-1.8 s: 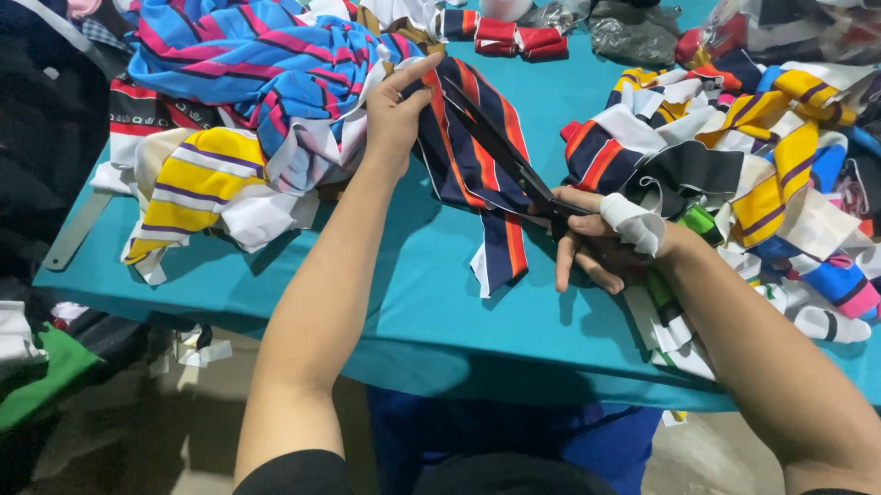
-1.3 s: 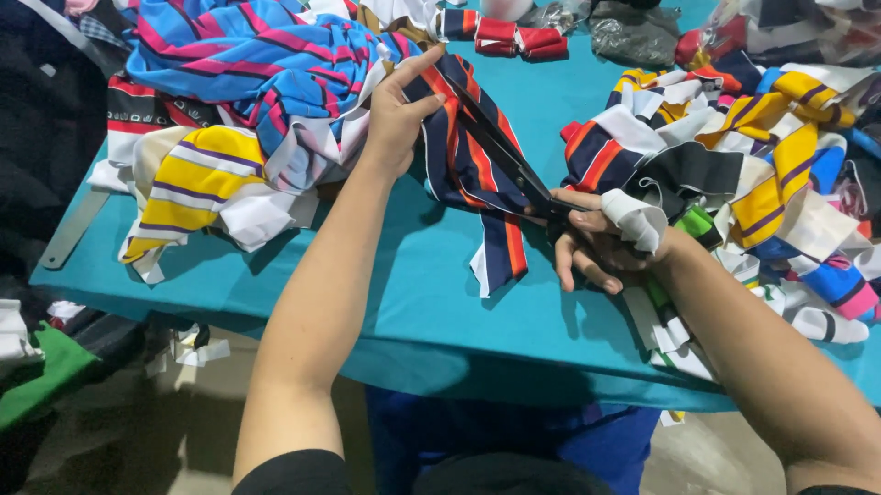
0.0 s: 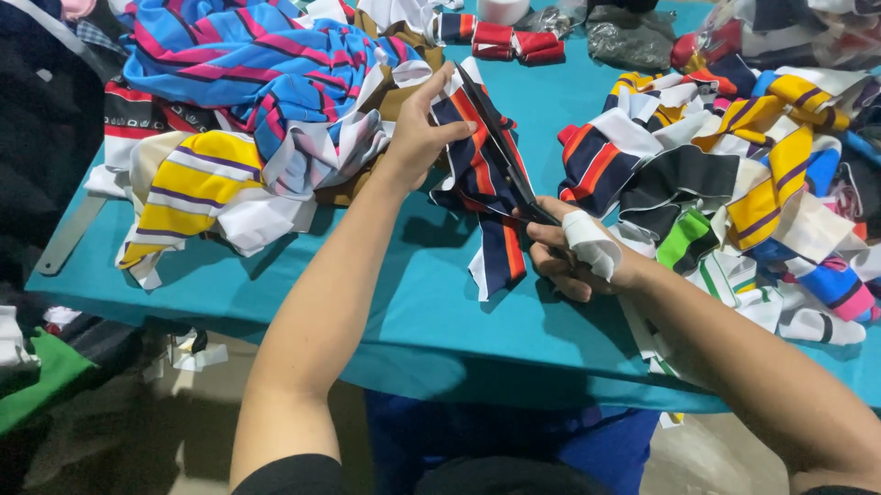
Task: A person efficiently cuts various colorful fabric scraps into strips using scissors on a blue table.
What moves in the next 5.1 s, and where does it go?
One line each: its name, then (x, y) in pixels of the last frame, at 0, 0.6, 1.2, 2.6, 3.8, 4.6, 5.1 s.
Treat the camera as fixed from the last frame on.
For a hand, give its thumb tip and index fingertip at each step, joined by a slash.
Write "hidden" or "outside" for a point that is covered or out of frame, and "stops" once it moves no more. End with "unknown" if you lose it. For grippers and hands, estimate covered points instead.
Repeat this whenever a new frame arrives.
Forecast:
large black scissors: (516, 179) (515, 182) (515, 182) (515, 179) (519, 175) (522, 171) (526, 159)
navy and orange striped fabric piece: (475, 148) (475, 150) (471, 151) (484, 152) (488, 151) (491, 157) (496, 171)
left hand: (476, 121)/(455, 66) (478, 131)/(456, 64) (462, 90)/(439, 73) (467, 92)/(484, 102) (475, 103)/(480, 98) (486, 113)/(490, 103) (506, 127)/(496, 118)
right hand: (537, 229)/(512, 218) (528, 232)/(509, 220) (524, 234)/(510, 219) (523, 235)/(505, 217) (527, 225)/(510, 218) (523, 225)/(511, 215) (521, 220)/(523, 184)

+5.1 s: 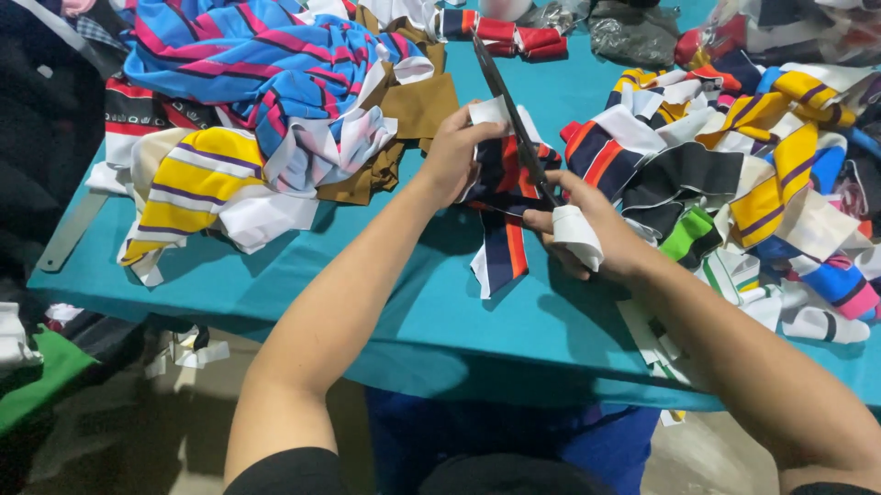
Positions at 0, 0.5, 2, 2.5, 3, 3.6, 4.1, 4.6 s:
large black scissors: (530, 155) (584, 161) hidden hidden hidden hidden hidden (595, 153)
navy and orange fabric strip: (502, 237) (502, 237) (594, 197) (582, 163) (567, 157) (561, 128) (529, 135) (551, 176)
navy and orange striped fabric piece: (500, 168) (526, 174) (540, 201) stops
left hand: (510, 123)/(499, 115) (518, 161)/(513, 142) (541, 151)/(565, 95) (514, 115)/(539, 101) (502, 100)/(522, 103) (518, 88)/(544, 114) (457, 84)/(474, 60) (552, 173)/(541, 178)
right hand: (525, 218)/(526, 181) (613, 232)/(608, 174) (583, 167)/(568, 161) (582, 159)/(572, 142) (585, 165)/(577, 163) (549, 168)/(562, 179) (563, 186)/(571, 168) (562, 189)/(571, 181)

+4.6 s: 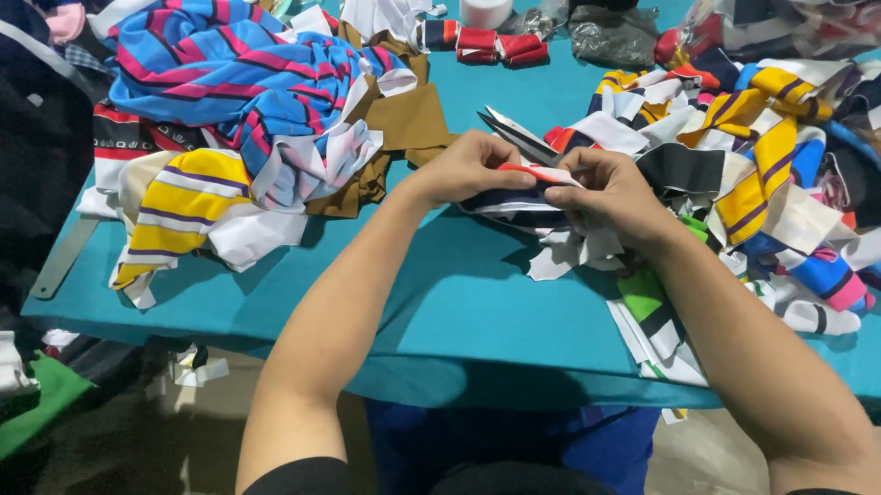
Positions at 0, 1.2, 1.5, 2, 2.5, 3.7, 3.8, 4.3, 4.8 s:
navy and orange fabric strip: (530, 184) (531, 171) (520, 168) (534, 176) (532, 162) (530, 165) (562, 157) (580, 165) (572, 201)
left hand: (534, 180)/(524, 185) (518, 157)/(519, 148) (509, 134)/(505, 134) (518, 155)/(537, 128) (546, 173)/(549, 156) (467, 102)/(472, 91) (402, 84)/(406, 70) (503, 168)/(512, 167) (526, 153)/(520, 159)
right hand: (545, 195)/(553, 186) (552, 176)/(563, 141) (571, 149)/(590, 122) (591, 175)/(555, 163) (569, 149)/(564, 157) (672, 109)/(660, 101) (779, 100)/(758, 92) (710, 116)/(695, 112) (650, 130)/(645, 106)

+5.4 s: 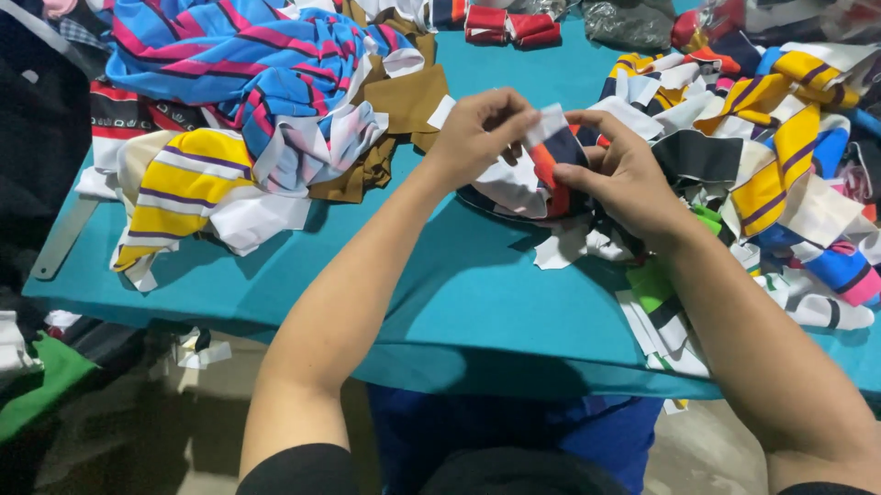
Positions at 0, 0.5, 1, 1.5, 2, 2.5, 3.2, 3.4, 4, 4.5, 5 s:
navy and orange fabric strip: (556, 168) (537, 151) (521, 174) (517, 148) (511, 124) (520, 111) (537, 93) (564, 100) (537, 115) (499, 123) (489, 135)
left hand: (537, 117)/(533, 128) (451, 87)/(445, 103) (457, 117)/(436, 116) (446, 84)/(438, 73) (409, 55)/(409, 57) (403, 50)/(403, 61) (409, 57)/(408, 63) (441, 73)/(437, 81) (483, 87)/(477, 97) (487, 98)/(489, 98) (497, 103)/(490, 114)
right hand: (555, 171)/(557, 119) (581, 155)/(570, 157) (564, 186)/(554, 175) (568, 179)/(573, 192) (604, 176)/(586, 169) (612, 150)/(614, 149) (645, 111)/(649, 102) (682, 86)/(684, 80) (591, 48)/(588, 43) (504, 102)/(500, 112) (497, 123)/(499, 143)

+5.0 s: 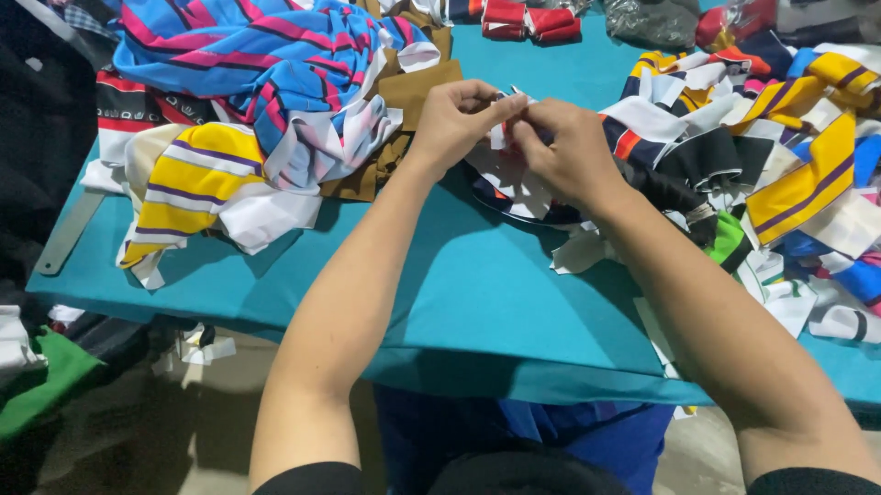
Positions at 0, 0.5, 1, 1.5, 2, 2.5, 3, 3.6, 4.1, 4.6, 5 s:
navy and orange fabric strip: (509, 135) (533, 133) (565, 162) (536, 143) (522, 156) (518, 158) (516, 158) (525, 154) (528, 154) (525, 162) (522, 165)
left hand: (520, 101)/(510, 113) (508, 103)/(511, 92) (570, 139)/(589, 140) (494, 107)/(512, 98) (474, 124)/(485, 121) (473, 127)/(486, 123) (466, 125)/(480, 121) (469, 131)/(480, 123) (470, 131)/(484, 123) (472, 142)/(491, 119) (473, 140)/(487, 129)
right hand: (518, 122)/(519, 143) (648, 84)/(671, 43) (549, 185)/(562, 137) (567, 170)/(586, 131) (571, 168)/(562, 139) (563, 176)/(558, 146) (557, 186)/(560, 177) (575, 161)/(576, 157) (580, 156)/(581, 142) (577, 160)/(580, 148) (575, 174)/(579, 166)

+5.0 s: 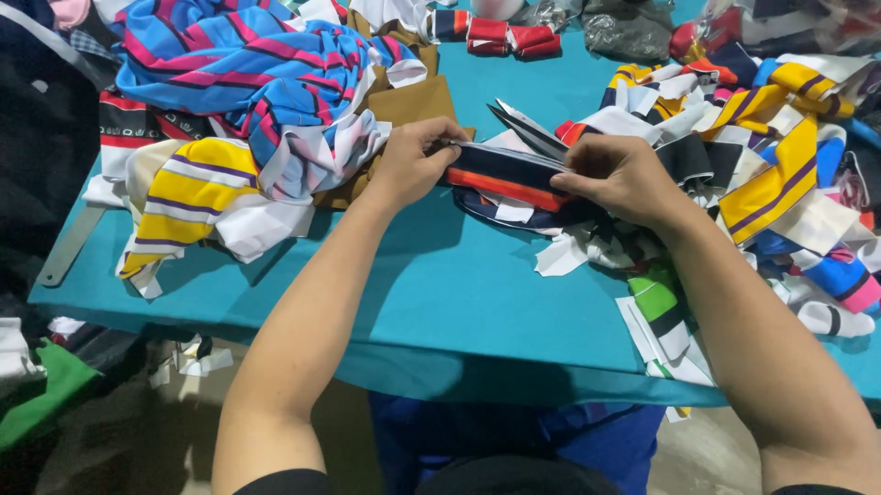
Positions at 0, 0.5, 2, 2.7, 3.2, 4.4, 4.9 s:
navy and orange fabric strip: (505, 173) (506, 175) (492, 188) (498, 189) (498, 174) (504, 168) (509, 173)
left hand: (458, 150)/(471, 140) (460, 152)/(474, 144) (471, 141)/(476, 142) (480, 178)/(467, 178) (480, 160)/(477, 163) (497, 165)/(509, 164) (498, 168)/(496, 183)
right hand: (555, 181)/(559, 173) (555, 177)/(558, 172) (502, 169)/(504, 153) (516, 178)/(523, 184) (518, 164)/(519, 163) (510, 165)/(509, 161) (515, 166)/(509, 163)

